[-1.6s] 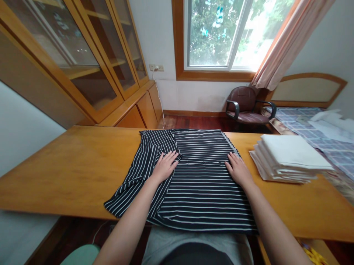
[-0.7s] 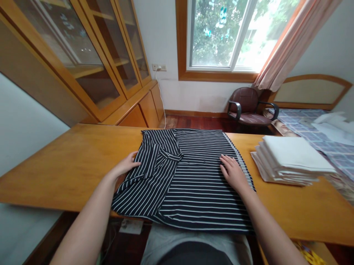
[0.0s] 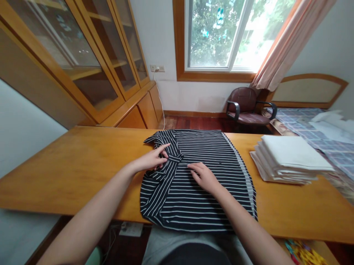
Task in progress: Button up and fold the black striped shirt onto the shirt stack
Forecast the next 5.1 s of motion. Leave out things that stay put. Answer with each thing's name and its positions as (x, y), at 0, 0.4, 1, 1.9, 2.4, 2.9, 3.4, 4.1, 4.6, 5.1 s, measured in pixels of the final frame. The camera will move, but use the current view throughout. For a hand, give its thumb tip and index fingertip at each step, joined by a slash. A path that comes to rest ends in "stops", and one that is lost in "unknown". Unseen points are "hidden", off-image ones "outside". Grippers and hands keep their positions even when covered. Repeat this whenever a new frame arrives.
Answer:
black striped shirt: (196, 177) (196, 175) (197, 173) (191, 173) (190, 173) (185, 174) stops
left hand: (166, 160)/(170, 145) (160, 155)/(162, 152) (158, 155)/(158, 152) (131, 187)/(127, 183) (160, 153)/(158, 147) (154, 160)/(154, 152) (153, 158)/(151, 152) (151, 142)/(147, 138) (163, 147)/(161, 141) (172, 153)/(171, 147)
right hand: (192, 172)/(186, 167) (199, 172)/(195, 167) (208, 168)/(204, 161) (208, 168)/(205, 161) (208, 169)/(205, 162) (206, 168)/(203, 160) (206, 164)/(205, 157) (206, 166)/(205, 157) (206, 166)/(206, 157) (215, 165)/(215, 156)

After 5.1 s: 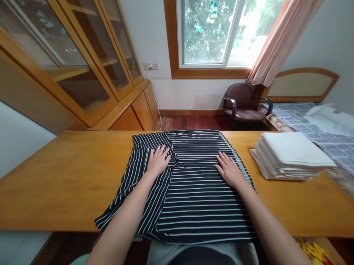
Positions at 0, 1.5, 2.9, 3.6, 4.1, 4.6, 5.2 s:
black striped shirt: (184, 180) (184, 180) (184, 180) (187, 178) (191, 179) (193, 180) (194, 179)
left hand: (170, 156)/(169, 148) (170, 154)/(170, 147) (156, 156)/(156, 147) (135, 176)/(131, 159) unknown
right hand: (216, 166)/(215, 156) (219, 161)/(221, 154) (225, 162)/(226, 154) (198, 173)/(191, 167) (171, 182)/(165, 178) (157, 185)/(151, 174) (154, 201)/(155, 199)

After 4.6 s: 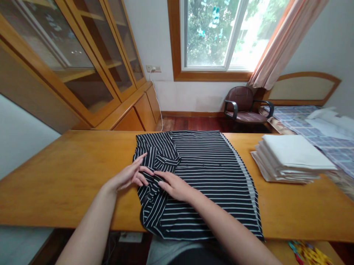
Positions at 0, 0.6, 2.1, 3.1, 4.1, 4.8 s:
left hand: (146, 160)/(147, 154) (140, 151)/(134, 149) (165, 127)/(170, 122) (173, 127)/(177, 124) (186, 152)/(187, 146) (184, 139)/(190, 136)
right hand: (159, 184)/(154, 173) (156, 199)/(156, 198) (174, 226)/(166, 220) (177, 190)/(178, 196) (191, 191)/(190, 182) (193, 193)/(187, 182)

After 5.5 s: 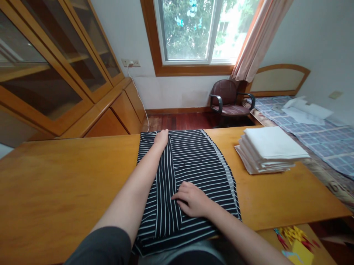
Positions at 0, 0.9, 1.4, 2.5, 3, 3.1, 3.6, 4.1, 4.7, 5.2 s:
black striped shirt: (186, 184) (185, 185) (185, 185) (185, 185) (183, 186) (178, 186) (172, 186) stops
left hand: (165, 134)/(168, 133) (156, 165)/(158, 163) (157, 164)/(158, 166) (139, 163)/(134, 157) (139, 171)/(131, 160) (135, 171)/(128, 160) (129, 182)/(124, 168) (128, 180)/(126, 163) (130, 183)/(120, 172) (131, 198)/(123, 175)
right hand: (179, 203)/(172, 201) (176, 207)/(178, 205) (176, 207)/(178, 205) (176, 208)/(178, 205) (191, 182)/(188, 179) (196, 178)/(192, 171) (199, 180)/(195, 169) (174, 208)/(166, 192) (167, 219)/(162, 216) (163, 204)/(159, 199)

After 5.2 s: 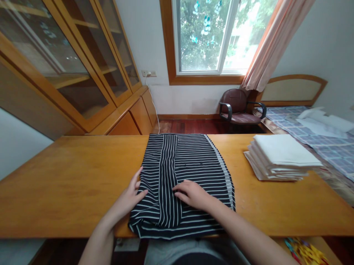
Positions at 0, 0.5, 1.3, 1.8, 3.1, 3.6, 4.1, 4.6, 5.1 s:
black striped shirt: (185, 183) (189, 182) (188, 184) (181, 181) (183, 182) (192, 187) (192, 181) (194, 170) (192, 171)
left hand: (149, 188)/(142, 168) (157, 176)/(155, 164) (154, 146)/(149, 140) (146, 143)/(148, 136) (169, 146)/(169, 142) (155, 162)/(153, 163) (155, 165)/(152, 163) (152, 147)/(149, 148) (156, 149)/(153, 153)
right hand: (175, 196)/(171, 192) (160, 201)/(152, 194) (159, 212)/(159, 213) (153, 218)/(151, 220) (206, 201)/(207, 199) (228, 174)/(225, 170) (229, 166)/(229, 162) (236, 151)/(237, 149) (228, 156)/(229, 150)

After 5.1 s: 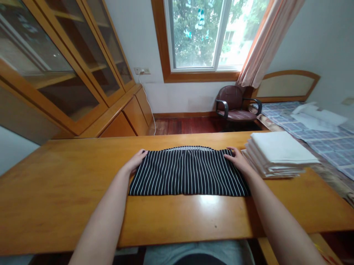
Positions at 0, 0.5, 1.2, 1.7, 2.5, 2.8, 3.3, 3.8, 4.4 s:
left hand: (150, 152)/(148, 155) (140, 153)/(138, 156) (142, 152)/(143, 149) (173, 163)/(172, 154) (167, 162)/(166, 154) (176, 162)/(176, 154) (159, 163)/(155, 155) (167, 165)/(168, 156) (167, 166)/(165, 156)
right hand: (225, 155)/(226, 149) (227, 152)/(228, 145) (226, 151)/(225, 144) (199, 162)/(201, 154) (208, 158)/(208, 150) (191, 163)/(192, 154) (216, 159)/(217, 151) (207, 160)/(206, 151) (211, 161)/(212, 153)

